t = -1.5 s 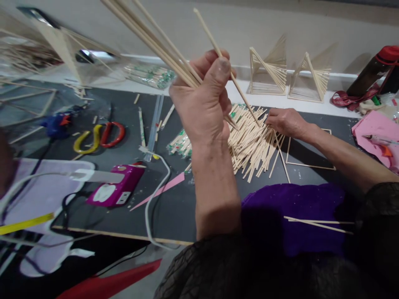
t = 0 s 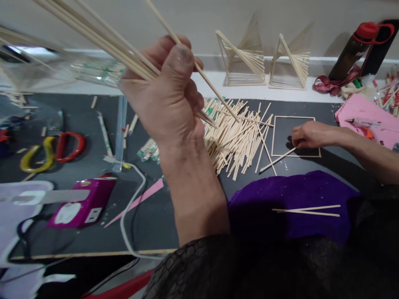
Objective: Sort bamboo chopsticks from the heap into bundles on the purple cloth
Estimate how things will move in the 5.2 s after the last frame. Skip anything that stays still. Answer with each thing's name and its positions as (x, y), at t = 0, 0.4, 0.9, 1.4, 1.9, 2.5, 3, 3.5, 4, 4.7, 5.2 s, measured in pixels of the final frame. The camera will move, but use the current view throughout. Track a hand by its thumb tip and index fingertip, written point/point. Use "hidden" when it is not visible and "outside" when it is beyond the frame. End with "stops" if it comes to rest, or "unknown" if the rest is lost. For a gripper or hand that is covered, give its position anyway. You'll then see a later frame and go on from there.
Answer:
bundle of bamboo chopsticks: (131, 60) (118, 56) (113, 55) (114, 52) (120, 52) (123, 53) (128, 52) (84, 38) (45, 21) (98, 36) (91, 45)
bamboo chopstick: (193, 61) (188, 62) (187, 60) (187, 56) (190, 53) (191, 57) (195, 56) (175, 53) (167, 50) (189, 61) (171, 54)
bamboo chopstick: hidden hidden hidden hidden hidden hidden hidden (239, 108) (251, 108) (253, 124) (253, 123)
left hand: (178, 35)/(185, 39) (154, 33)/(171, 34) (146, 26)/(163, 26) (167, 32)/(169, 30) (172, 29)/(178, 32) (173, 35)/(177, 33) (183, 38)/(185, 37) (164, 25)/(163, 40) (148, 16)/(153, 33) (180, 33)/(176, 46) (156, 24)/(155, 35)
right hand: (299, 145)/(298, 148) (269, 136)/(268, 139) (259, 123)/(257, 125) (270, 127)/(269, 133) (263, 125)/(264, 130) (256, 125)/(257, 129) (256, 127)/(257, 131) (251, 114)/(250, 115) (247, 111)/(251, 112) (249, 123)/(247, 120) (249, 123)/(248, 117)

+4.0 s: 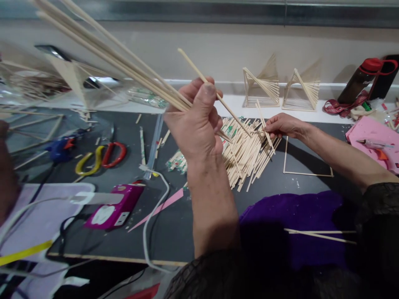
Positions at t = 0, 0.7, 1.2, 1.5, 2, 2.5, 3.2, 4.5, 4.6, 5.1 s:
bundle of bamboo chopsticks: (153, 83) (174, 87) (169, 92) (174, 92) (176, 91) (177, 89) (204, 84) (269, 112) (272, 110) (276, 115)
bamboo chopstick: (215, 92) (226, 97) (215, 93) (219, 93) (223, 93) (225, 93) (248, 103) (292, 130) (293, 130) (296, 131)
bamboo chopstick: hidden hidden hidden hidden hidden hidden (280, 125) (306, 133) (307, 132) (302, 125)
bamboo chopstick: (266, 128) (267, 141) (267, 141) (262, 140) hidden hidden hidden hidden hidden hidden
left hand: (209, 74)/(208, 82) (224, 80)/(219, 88) (209, 76)/(208, 83) (211, 79)/(215, 82) (221, 77)/(216, 82) (221, 79)/(220, 85) (249, 89)/(243, 97) (298, 120)/(290, 121) (299, 121)/(291, 121) (301, 124)/(295, 124)
right hand: (262, 130)/(267, 131) (264, 141)/(262, 138) (263, 141)/(263, 136) (265, 138)/(261, 135) (253, 155)/(254, 158) (265, 132)/(263, 135) (279, 120)/(284, 121) (304, 124)/(303, 117) (306, 126)/(303, 119) (301, 130)/(300, 138)

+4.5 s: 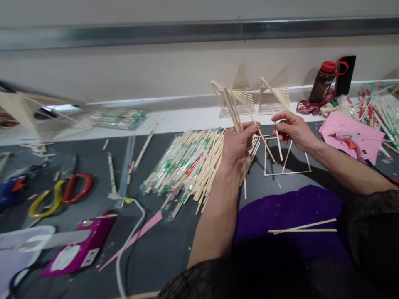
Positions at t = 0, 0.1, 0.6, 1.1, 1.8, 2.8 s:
bundle of bamboo chopsticks: (236, 120) (238, 119) (245, 122) (261, 131) (262, 133) (250, 127)
bamboo chopstick: (261, 135) (262, 134) (267, 134) (276, 141) (277, 141) (269, 134)
bamboo chopstick: (277, 135) (279, 134) (273, 128) (277, 139) (278, 139) (270, 133)
bamboo chopstick: (287, 155) (287, 155) (287, 155) (287, 155) (287, 155) (291, 137)
left hand: (264, 125)/(259, 126) (265, 125)/(261, 126) (270, 127)/(266, 128) (277, 138)/(273, 137) (279, 140)/(277, 140) (270, 130)/(266, 130)
right hand: (273, 127)/(273, 120) (276, 129)/(273, 122) (271, 133)/(274, 140) (277, 147)/(277, 151) (277, 148)/(277, 153) (292, 136)/(287, 138)

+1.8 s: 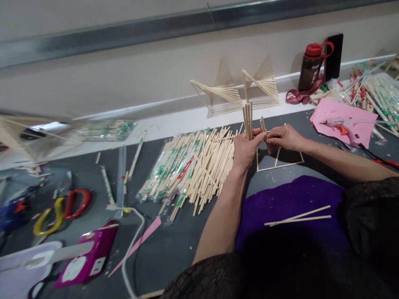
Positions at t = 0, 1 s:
bundle of bamboo chopsticks: (249, 129) (234, 124)
bamboo chopstick: (265, 135) (255, 129)
bamboo chopstick: (266, 134) (256, 128)
bamboo chopstick: (278, 153) (278, 129)
left hand: (267, 134)/(265, 134) (255, 125)/(252, 126)
right hand: (267, 143)/(268, 148) (280, 129)/(276, 131)

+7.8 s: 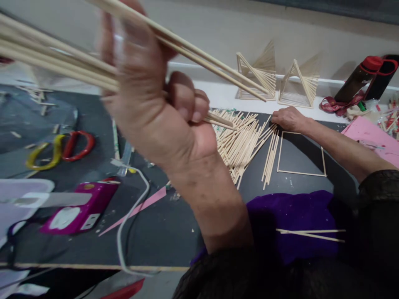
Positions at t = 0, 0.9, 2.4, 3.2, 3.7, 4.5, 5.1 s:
bundle of bamboo chopsticks: (94, 75) (262, 97) (263, 133) (249, 142) (259, 143) (273, 145) (274, 116)
bamboo chopstick: (171, 47) (281, 108) (306, 105) (309, 104) (304, 109) (303, 112) (301, 123)
bamboo chopstick: (176, 40) (283, 108) (308, 105) (311, 105) (306, 109) (305, 112) (302, 123)
left hand: (96, 21)/outside (287, 104)/(282, 106) (267, 138)/(261, 135) (252, 143)/(242, 147) unknown
right hand: (276, 122)/(274, 125) (287, 127)/(283, 123) (301, 124)/(306, 125) (305, 124)/(308, 125) (302, 126)/(304, 128) (301, 128)/(304, 129) (297, 136)/(298, 135)

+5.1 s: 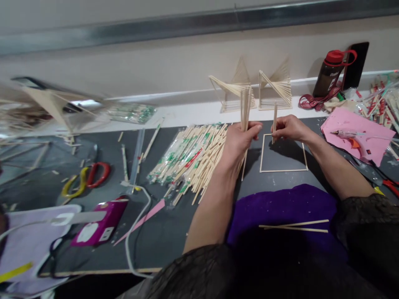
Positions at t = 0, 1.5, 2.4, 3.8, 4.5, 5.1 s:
bundle of bamboo chopsticks: (245, 123) hidden (267, 133) (287, 195) (281, 198) (281, 198)
bamboo chopstick: (274, 124) (271, 131) (284, 110) (284, 116) (273, 126) (259, 158)
bamboo chopstick: (276, 124) (273, 131) (286, 112) (286, 116) (276, 126) (261, 156)
right hand: (273, 137)/(274, 135) (273, 144)/(274, 148) (283, 125)/(283, 129) (285, 126)/(285, 130) (270, 141)/(275, 142) (260, 170)/(267, 172)

